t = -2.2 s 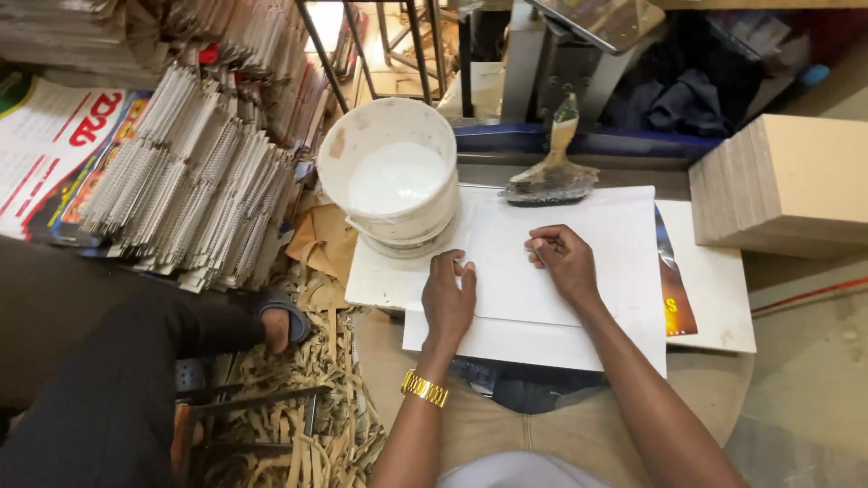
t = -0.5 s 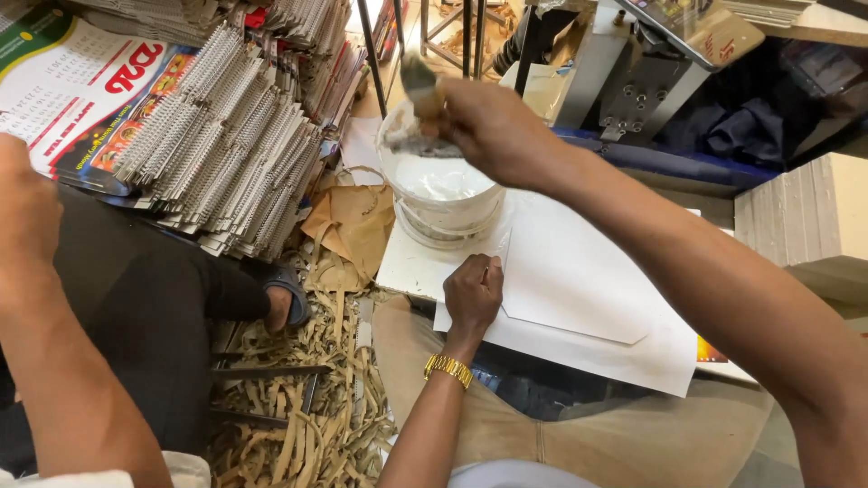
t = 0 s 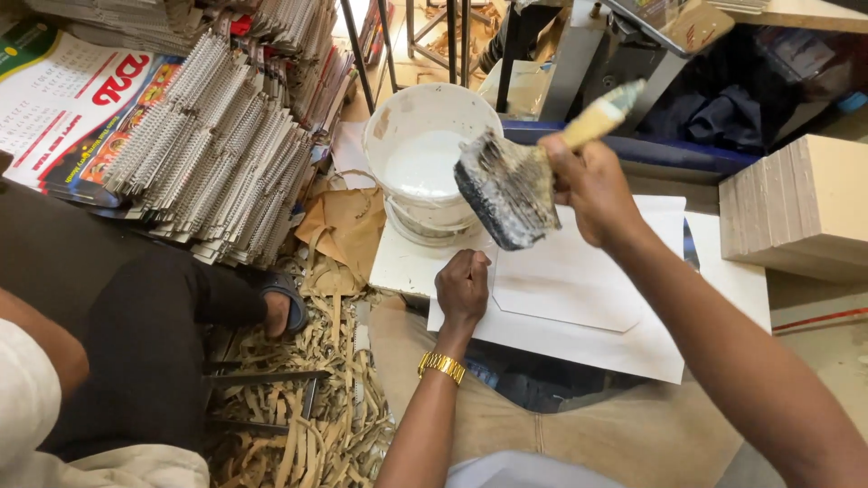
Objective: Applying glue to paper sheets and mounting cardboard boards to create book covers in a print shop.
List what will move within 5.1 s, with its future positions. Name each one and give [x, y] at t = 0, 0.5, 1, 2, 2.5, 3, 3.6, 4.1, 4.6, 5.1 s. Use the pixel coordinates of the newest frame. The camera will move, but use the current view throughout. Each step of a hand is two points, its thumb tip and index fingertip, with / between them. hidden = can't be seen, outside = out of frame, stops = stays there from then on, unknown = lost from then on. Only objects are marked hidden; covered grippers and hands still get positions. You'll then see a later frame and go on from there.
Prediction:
wide glue brush with wooden handle: [532, 169] [585, 237] [547, 207] [692, 278] [598, 292] [547, 264] [546, 225] [667, 229] [656, 282] [563, 365]
left hand: [474, 251]/[488, 266] [495, 272]/[482, 255] [503, 282]/[484, 267] [510, 283]/[498, 277] [475, 253]/[484, 261] [437, 250]/[459, 255] [438, 250]/[460, 256] [446, 256]/[465, 261] [456, 254]/[472, 259] [456, 257]/[473, 262]
right hand: [553, 141]/[544, 146] [569, 247]/[569, 222] [535, 214]/[541, 195] [670, 279]/[679, 273] [583, 309]/[578, 294] [546, 276]/[533, 262] [535, 234]/[541, 213] [653, 228]/[674, 220] [642, 280]/[660, 276] [552, 366]/[540, 357]

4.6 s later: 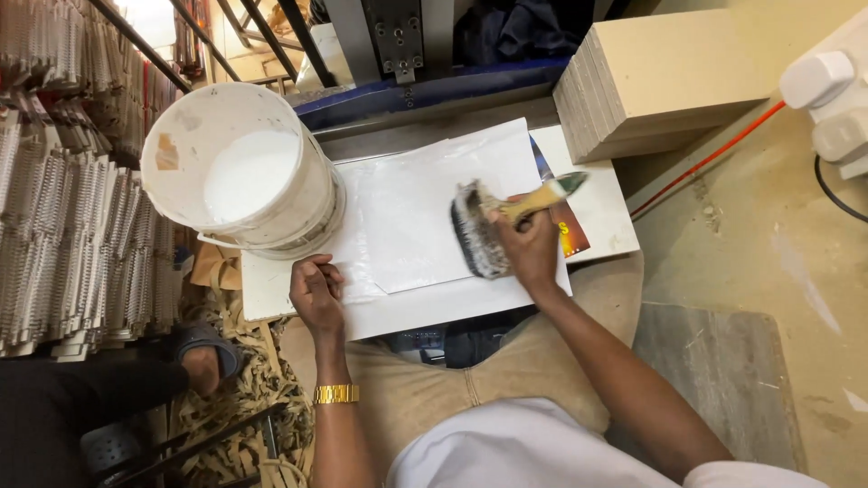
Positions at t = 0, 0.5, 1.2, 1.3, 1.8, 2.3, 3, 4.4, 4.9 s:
wide glue brush with wooden handle: [505, 217] [442, 333] [390, 258] [392, 220] [531, 148] [554, 185] [425, 120] stops
tan cardboard board: [678, 61] [678, 61] [678, 61] [678, 61] [678, 61] [678, 61] [678, 61] [564, 304] [486, 242]
left hand: [307, 264]/[330, 261] [308, 267]/[331, 264] [280, 275]/[310, 262] [289, 271]/[318, 261] [319, 265]/[340, 262] [331, 248]/[343, 251] [335, 248]/[347, 254] [485, 319]/[492, 290] [389, 275]/[381, 256]
right hand: [494, 218]/[512, 207] [437, 335]/[421, 333] [379, 274]/[380, 254] [379, 230]/[382, 210] [515, 150]/[528, 136] [536, 192]/[548, 175] [466, 104]/[475, 78] [626, 255]/[619, 262] [550, 255]/[566, 222]

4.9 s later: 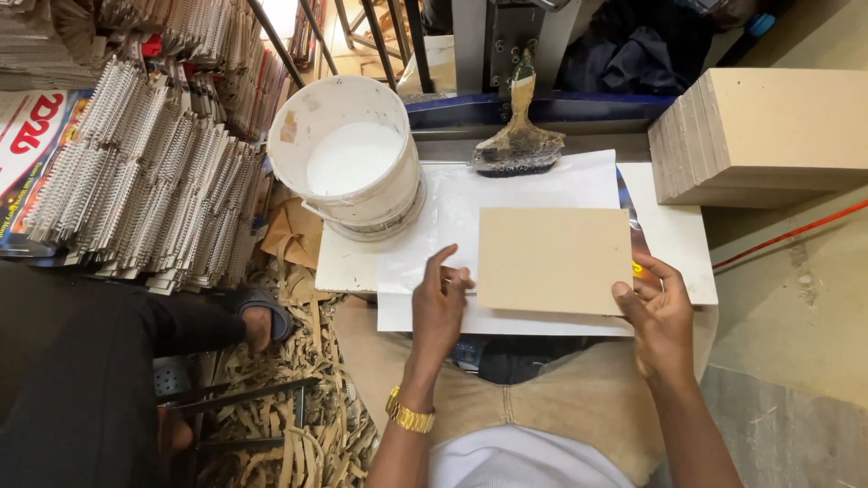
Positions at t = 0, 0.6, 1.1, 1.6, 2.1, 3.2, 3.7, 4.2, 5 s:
tan cardboard board: [555, 260] [517, 236] stops
left hand: [459, 269]/[453, 251] [441, 261]/[441, 231] [442, 260]/[445, 236] stops
right hand: [624, 284]/[646, 255] [578, 255]/[596, 236] [569, 252]/[587, 234] [573, 248]/[580, 233] [578, 262]/[577, 240] stops

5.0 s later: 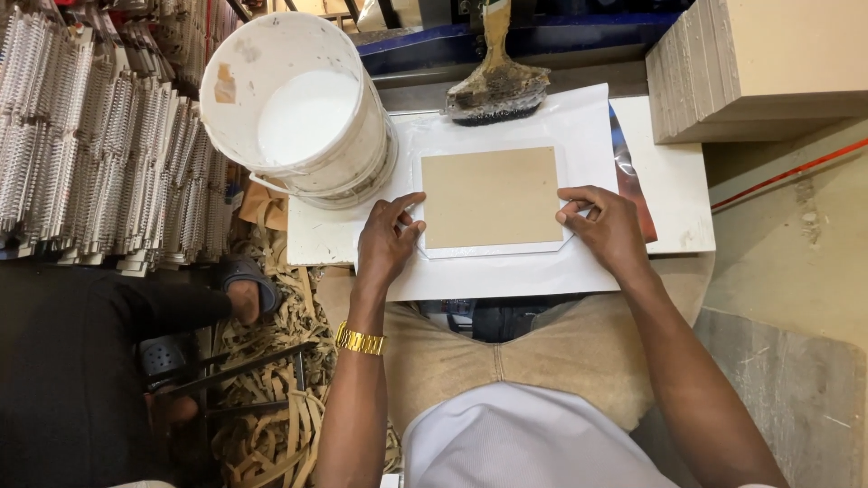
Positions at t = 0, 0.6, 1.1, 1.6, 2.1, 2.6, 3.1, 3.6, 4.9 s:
left hand: [421, 225]/[422, 197] [421, 227]/[422, 198] [421, 226]/[422, 198] [421, 226]/[421, 199] [422, 227]/[422, 199] [421, 227]/[422, 199] [421, 226]/[422, 200] [419, 227]/[423, 205] [453, 219]/[484, 166]
right hand: [563, 220]/[561, 195] [563, 219]/[561, 197] [562, 219]/[562, 196] [562, 217]/[561, 196] [562, 219]/[561, 196] [562, 218]/[559, 196] [561, 217]/[558, 196] [564, 218]/[560, 200] [552, 234]/[498, 187]

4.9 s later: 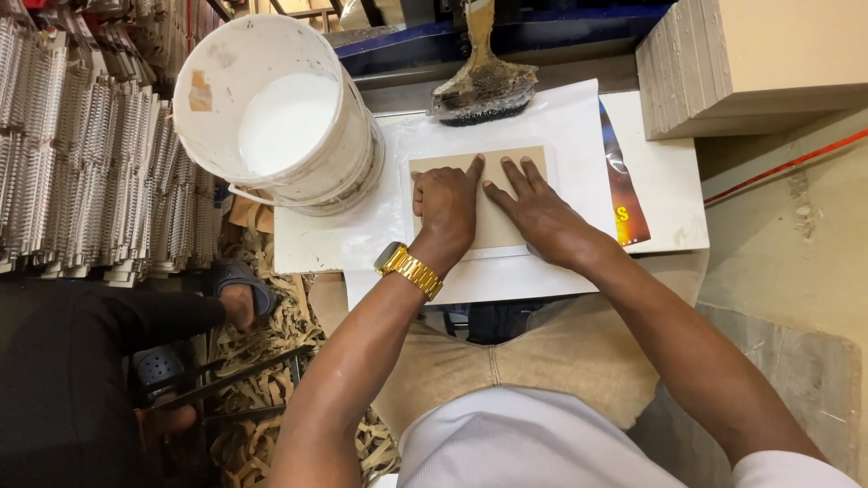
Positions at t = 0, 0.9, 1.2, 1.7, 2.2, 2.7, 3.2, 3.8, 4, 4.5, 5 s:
tan cardboard board: [481, 199] [481, 199] [481, 199] [481, 199] [481, 199] [482, 202] hidden hidden hidden [462, 295] [476, 305]
cover sheet with clipped corners, white back and blue printed front: [481, 199] [481, 199] [481, 199] [481, 199] [481, 199] [482, 202] [628, 97] [534, 241] [509, 254] [462, 287] [477, 302]
left hand: [444, 221]/[475, 167] [437, 240]/[435, 200] [428, 236]/[435, 224] [440, 269]/[432, 244] [442, 286]/[442, 262] [456, 295]/[465, 281] [454, 274]/[453, 276] [471, 300]/[492, 289] [437, 309]/[448, 303] [389, 350]/[389, 321] [406, 362]/[398, 300]
right hand: [545, 235]/[489, 189] [512, 236]/[495, 216] [465, 268]/[461, 238] [470, 256]/[464, 238] [455, 257]/[454, 251] [457, 255]/[457, 248] [686, 129]/[685, 137] [616, 227]/[605, 194] [609, 235]/[587, 219] [556, 307]/[552, 247] [563, 300]/[581, 205]

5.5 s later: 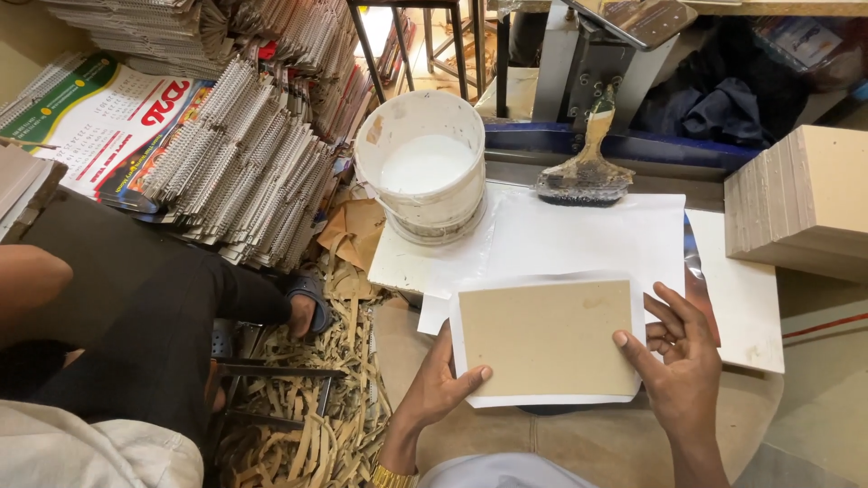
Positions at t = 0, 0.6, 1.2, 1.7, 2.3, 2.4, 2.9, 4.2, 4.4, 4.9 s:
tan cardboard board: [545, 339] [533, 322] [523, 346] [526, 342] [537, 331] [536, 331] [544, 324] [552, 331] [567, 339] [598, 344]
cover sheet with clipped corners, white back and blue printed front: [545, 339] [533, 322] [524, 346] [526, 342] [537, 331] [536, 331] [544, 324] [551, 329] [567, 334] [598, 340]
left hand: [489, 367]/[477, 313] [471, 343]/[454, 298] [449, 339]/[439, 292] [453, 328]/[453, 303] [480, 353]/[444, 287] [484, 361]/[444, 290] [496, 364]/[450, 295] [481, 348]/[445, 324] [488, 353]/[468, 341] [510, 365]/[503, 347]
right hand: [621, 336]/[661, 289] [599, 354]/[624, 323] [600, 367]/[618, 327] [598, 373]/[617, 326] [611, 362]/[629, 325] [610, 362]/[627, 325] [623, 345]/[634, 318] [578, 363]/[631, 311] [597, 352]/[671, 307] [634, 349]/[716, 332]

